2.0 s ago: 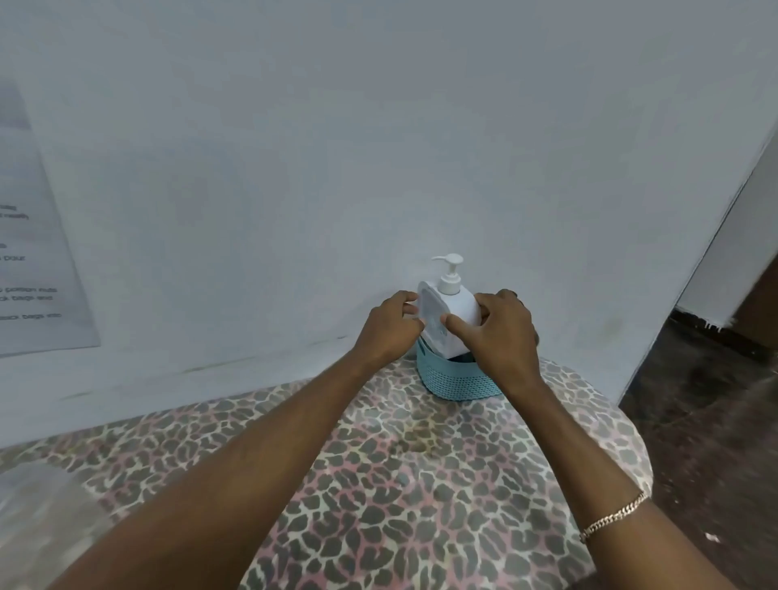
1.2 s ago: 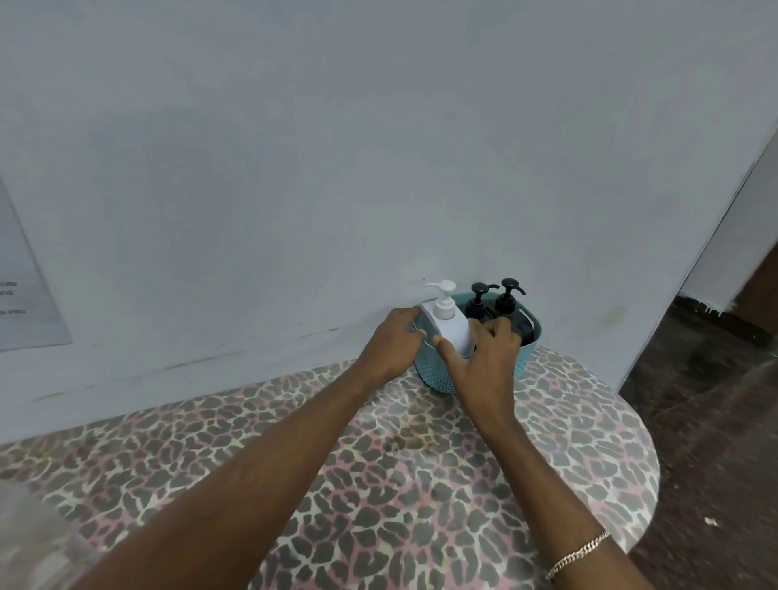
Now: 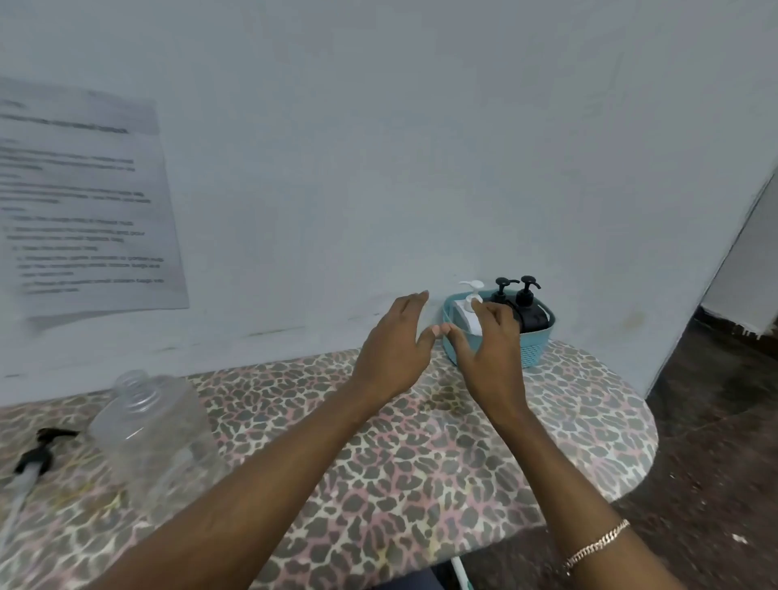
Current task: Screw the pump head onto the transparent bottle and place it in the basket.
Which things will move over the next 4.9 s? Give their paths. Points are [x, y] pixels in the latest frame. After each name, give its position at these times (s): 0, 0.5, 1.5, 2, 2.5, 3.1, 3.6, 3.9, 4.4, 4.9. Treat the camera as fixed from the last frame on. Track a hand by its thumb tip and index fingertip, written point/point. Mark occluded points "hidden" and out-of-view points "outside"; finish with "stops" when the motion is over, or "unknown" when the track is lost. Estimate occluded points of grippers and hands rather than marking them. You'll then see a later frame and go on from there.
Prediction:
black pump head with tube: [35, 460] [35, 460] [24, 467] [25, 461] outside outside [68, 156] [102, 211] [134, 312] [151, 346]
transparent bottle: [158, 444] [158, 444] [158, 444] [158, 444] [158, 444] [158, 444] [158, 444] [158, 444] [176, 456] [188, 451]
left hand: [435, 321]/[423, 288] [228, 340]/[209, 277] outside [2, 550]/outside outside [39, 275]/[7, 285] [120, 316]/[89, 324] [148, 352]/[115, 343] [180, 431]/[125, 382] [180, 436]/[139, 414]
right hand: [447, 326]/[469, 307] [267, 319]/[300, 279] outside [14, 461]/[7, 456] outside outside [8, 187]/[45, 182] [43, 244]/[68, 231] [93, 347]/[112, 320] [120, 381]/[124, 356]

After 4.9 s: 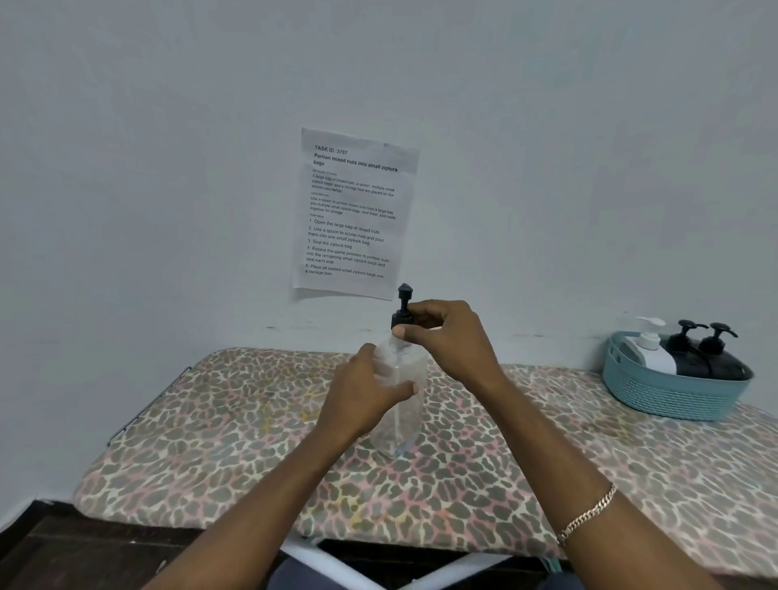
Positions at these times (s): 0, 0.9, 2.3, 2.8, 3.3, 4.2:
black pump head with tube: [404, 314] [486, 320] stops
transparent bottle: [400, 401] [477, 390] stops
left hand: [416, 381]/[386, 361] [489, 377]/[471, 354] [487, 377]/[470, 344] [488, 377]/[473, 344] [486, 379]/[466, 362] [484, 379]/[465, 362]
right hand: [398, 329]/[399, 314] [467, 341]/[498, 329] [464, 330]/[486, 319] [463, 332]/[489, 322] [485, 340]/[476, 320] [476, 336]/[475, 316]

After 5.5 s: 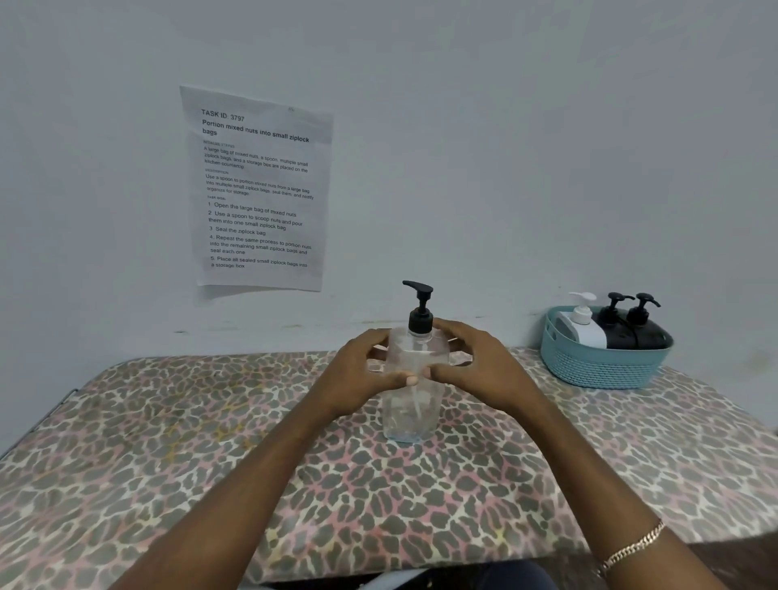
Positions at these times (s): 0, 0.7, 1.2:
black pump head with tube: [421, 314] [507, 259] [544, 269]
transparent bottle: [415, 384] [502, 319] [535, 321]
left hand: [418, 374]/[408, 332] [524, 336]/[476, 270] [543, 330]/[515, 279]
right hand: [426, 368]/[426, 317] [497, 304]/[523, 277] [528, 303]/[558, 290]

